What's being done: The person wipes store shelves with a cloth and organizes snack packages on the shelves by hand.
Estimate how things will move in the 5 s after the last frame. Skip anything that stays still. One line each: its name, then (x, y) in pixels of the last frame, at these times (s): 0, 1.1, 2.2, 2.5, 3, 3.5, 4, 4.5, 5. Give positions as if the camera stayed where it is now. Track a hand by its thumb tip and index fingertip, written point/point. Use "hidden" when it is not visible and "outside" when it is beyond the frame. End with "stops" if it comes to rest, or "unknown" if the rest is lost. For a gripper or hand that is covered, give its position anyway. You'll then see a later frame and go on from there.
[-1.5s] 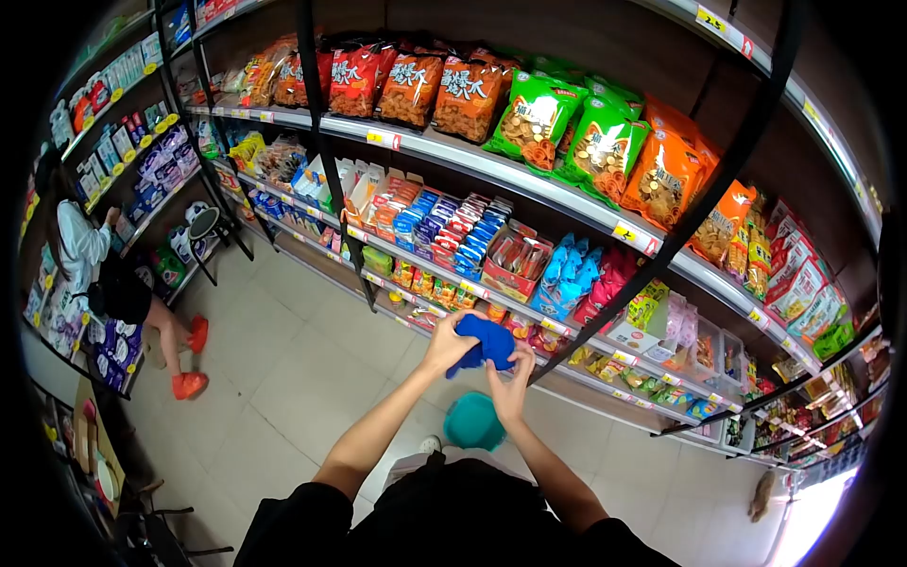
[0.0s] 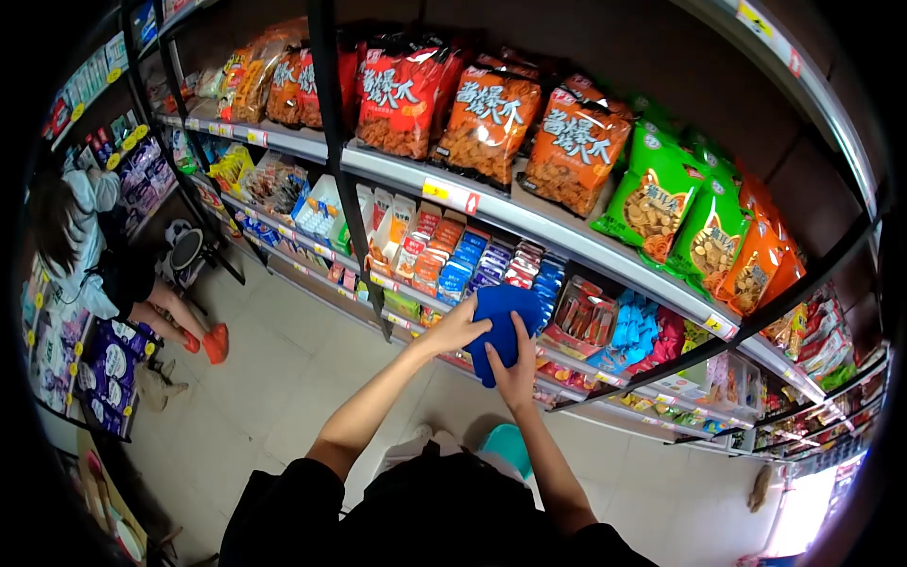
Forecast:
blue cleaning cloth: (503, 323) (431, 326) (383, 241) (386, 246) (388, 235) (396, 234) (398, 250) (384, 323) (399, 332)
long orange snack stick packet: (398, 234) (398, 234) hidden hidden (386, 284) (393, 280) (396, 224) (393, 216) (393, 239)
left hand: (491, 325)/(497, 298) (370, 258)/(384, 238) (388, 232)/(394, 228) (393, 238)/(401, 239) (387, 234)/(394, 236) (393, 232)/(398, 235) (393, 219)/(399, 221) (390, 207)/(392, 204) (392, 236)/(393, 232)
right hand: (492, 347)/(517, 316) (432, 341)/(436, 312) (389, 260)/(395, 229) (367, 288)/(392, 235) (385, 265)/(396, 230) (398, 266)/(397, 230) (392, 269)/(393, 245) (399, 333)/(394, 307) (413, 347)/(410, 319)

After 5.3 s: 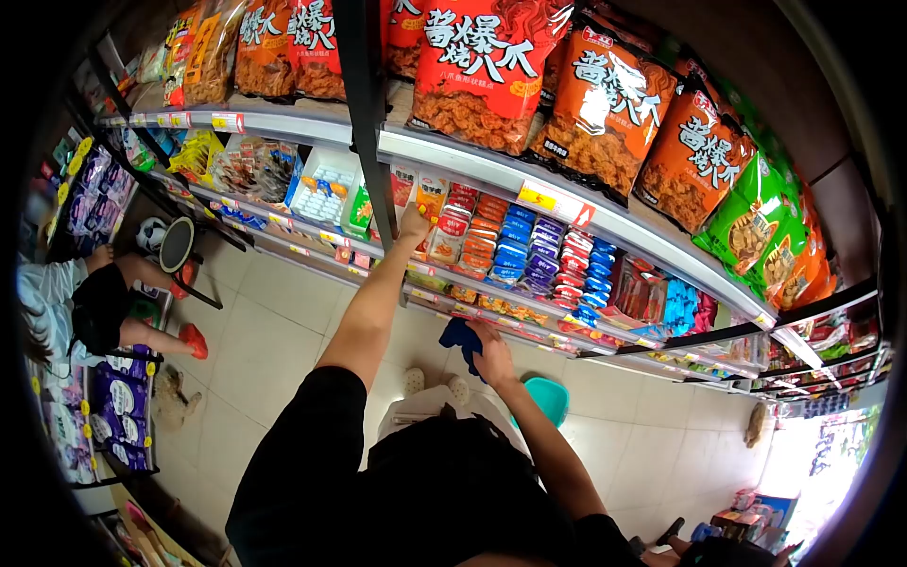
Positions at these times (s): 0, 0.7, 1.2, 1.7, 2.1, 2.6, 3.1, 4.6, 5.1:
blue cleaning cloth: (461, 339) (459, 336) (456, 340) (458, 341) (459, 342) (503, 312) (452, 294) (441, 364) (473, 363)
red and white snack packet: (448, 240) (448, 240) (448, 240) (448, 240) (445, 242) (442, 261) hidden (433, 289) (451, 240)
left hand: (429, 212)/(420, 205) (440, 256)/(440, 226) (438, 233)/(451, 207) (439, 231)/(438, 229) (447, 230)/(446, 226) (433, 230)/(434, 225) (434, 277)/(460, 271) (426, 268)/(431, 265) (450, 220)/(451, 214)

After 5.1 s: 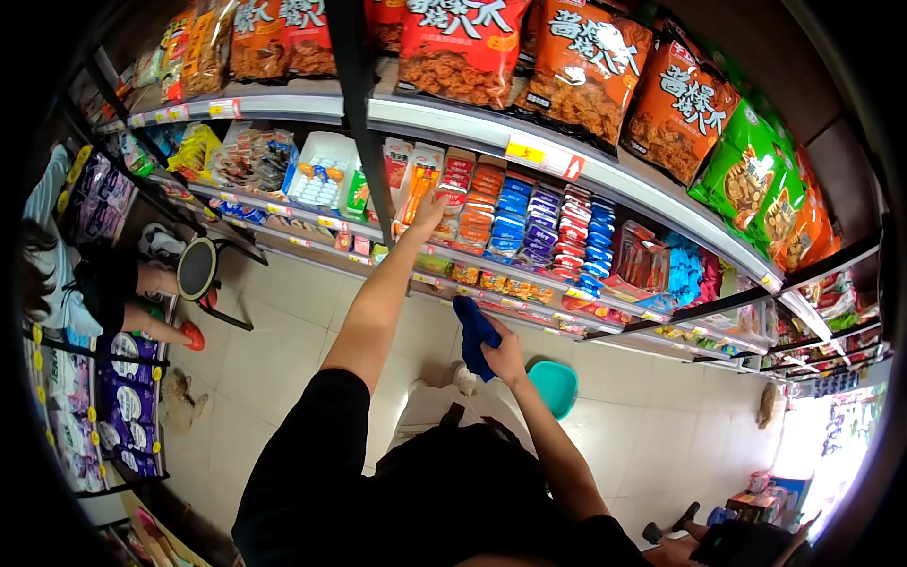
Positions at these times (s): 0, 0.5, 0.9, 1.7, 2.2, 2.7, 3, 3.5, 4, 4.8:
blue cleaning cloth: (475, 335) (491, 335) (484, 335) (493, 250) (480, 277) (484, 356) (487, 352) (497, 349) (501, 347) (572, 268)
orange and white snack packet: (472, 228) (472, 228) (473, 229) (463, 239) (456, 247) (452, 254) (478, 233) (478, 230) (485, 219) (485, 219)
blue and white snack packet: (505, 238) (505, 238) (505, 238) (505, 238) (505, 238) (505, 238) (505, 238) (505, 238) (505, 238) (520, 260)
left hand: (446, 195)/(446, 190) (445, 223)/(453, 204) (465, 226)/(460, 222) (467, 225)/(488, 228) (461, 237)/(489, 247) (451, 230)/(464, 237) (479, 233)/(481, 219) (475, 226)/(474, 210) (477, 240)/(483, 218) (514, 234)/(516, 229)
right hand: (486, 343)/(483, 312) (504, 347)/(500, 316) (496, 345)/(491, 314) (485, 281)/(477, 242) (471, 301)/(469, 270) (489, 353)/(485, 327) (496, 352)/(492, 326) (507, 352)/(501, 326) (511, 352)/(506, 324) (561, 310)/(569, 261)

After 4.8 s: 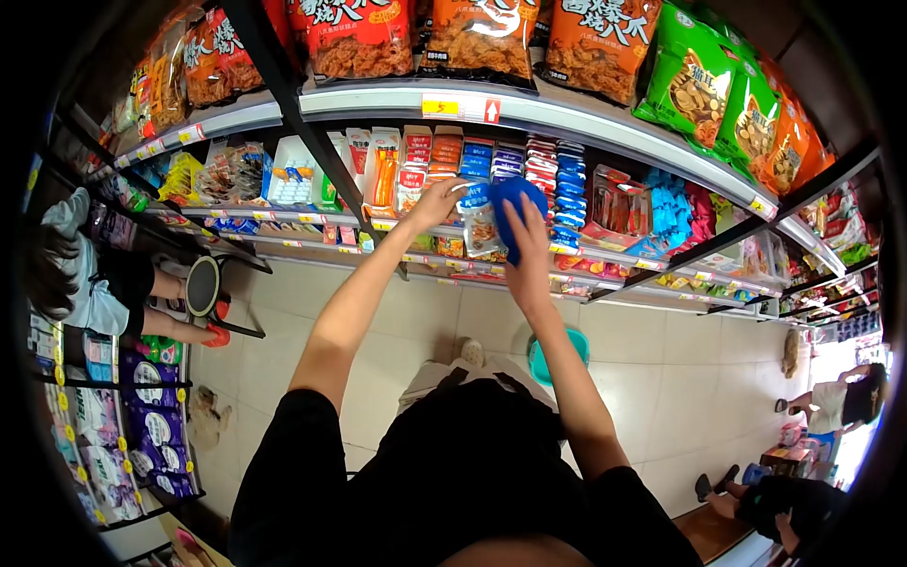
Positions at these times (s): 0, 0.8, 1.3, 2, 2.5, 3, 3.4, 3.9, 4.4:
blue cleaning cloth: (517, 213) (485, 228) (488, 311) (492, 294) (493, 290) (500, 168) (483, 168) (481, 177) (460, 165)
blue and white snack packet: (479, 218) (472, 200) (459, 194) (475, 202) (475, 200) (466, 181) stops
left hand: (466, 193)/(470, 188) (468, 193)/(475, 197) (458, 187)/(458, 177) (474, 196)/(475, 190) (467, 206)/(470, 198) (465, 217)/(467, 186) (465, 209)/(459, 177) (460, 206)/(458, 177) (464, 207)/(448, 173)
right hand: (516, 259)/(508, 205) (484, 267)/(471, 230) (502, 328)/(496, 301) (511, 318)/(502, 286) (511, 313)/(501, 280) (500, 181)/(506, 146) (464, 196)/(470, 159) (476, 199)/(473, 178) (471, 179)/(468, 149)

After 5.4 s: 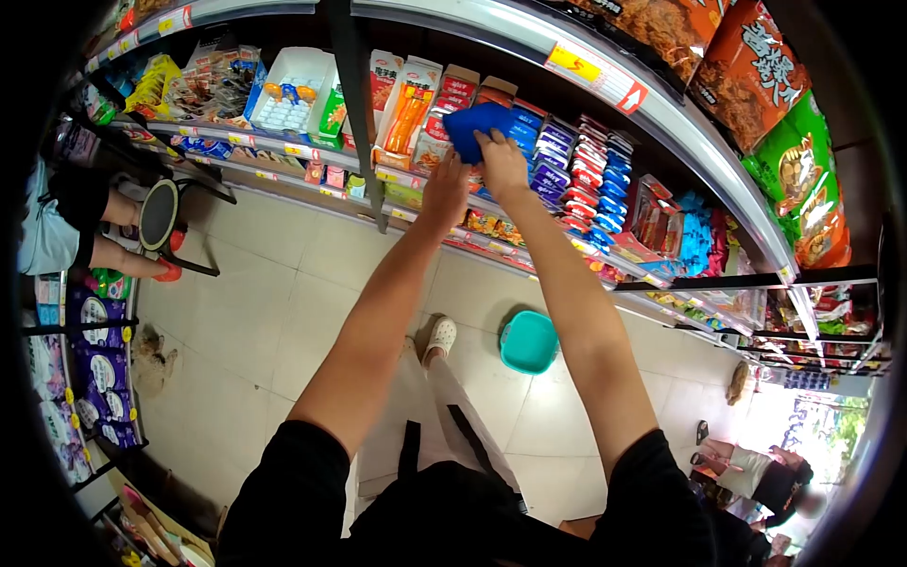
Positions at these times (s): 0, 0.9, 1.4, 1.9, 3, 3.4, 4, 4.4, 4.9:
blue cleaning cloth: (476, 129) (481, 121) (484, 129) (556, 169) (482, 301) (476, 351) (577, 362) (608, 327) (524, 244)
left hand: (468, 181)/(467, 159) (461, 178)/(467, 148) (471, 114)/(459, 105) (522, 177)/(546, 171) (463, 309)/(466, 264) (489, 343)/(471, 297) (556, 352)/(543, 304) (586, 329)/(564, 275) (472, 260)/(504, 218)
right hand: (484, 166)/(477, 130) (478, 153)/(490, 111) (484, 172)/(496, 125) (526, 191)/(589, 159) (504, 262)/(511, 243) (495, 382)/(495, 314) (599, 362)/(615, 326) (628, 338)/(660, 318) (554, 270)/(583, 230)

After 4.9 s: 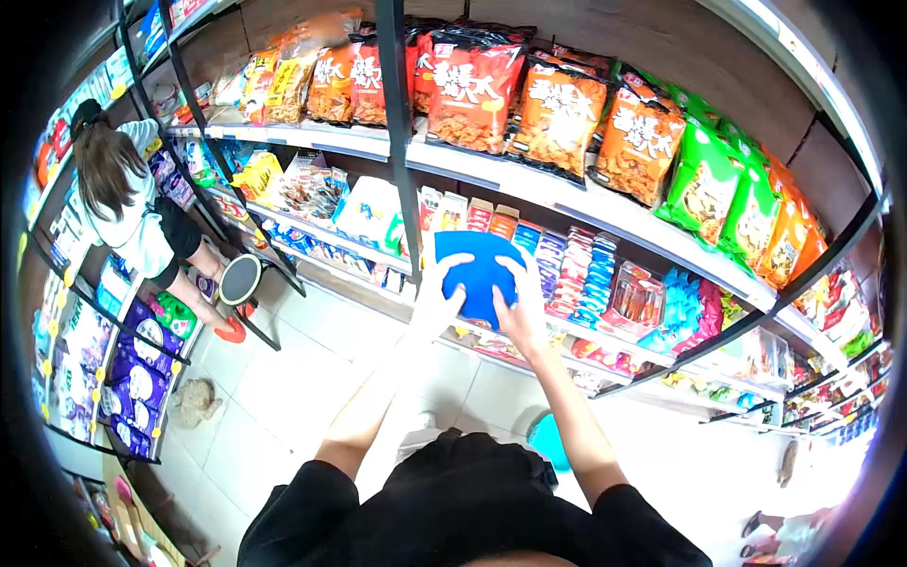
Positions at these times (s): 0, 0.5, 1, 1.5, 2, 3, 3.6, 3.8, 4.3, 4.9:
blue cleaning cloth: (479, 272) (427, 155) (426, 164) (411, 200) (449, 243) (372, 131) (384, 144) (389, 130) (367, 5) outside
left hand: (457, 286)/(469, 260) (419, 183)/(430, 153) (413, 183)/(428, 156) (409, 205)/(411, 178) (424, 247)/(444, 237) (370, 150)/(372, 127) (386, 174)/(387, 147) (386, 164)/(387, 135) (382, 30)/outside outside
right hand: (498, 288)/(501, 258) (440, 188)/(438, 161) (457, 189)/(435, 162) (434, 209)/(410, 187) (444, 268)/(464, 241) (393, 151)/(379, 126) (390, 171)/(395, 146) (390, 155)/(396, 129) (388, 20)/outside outside

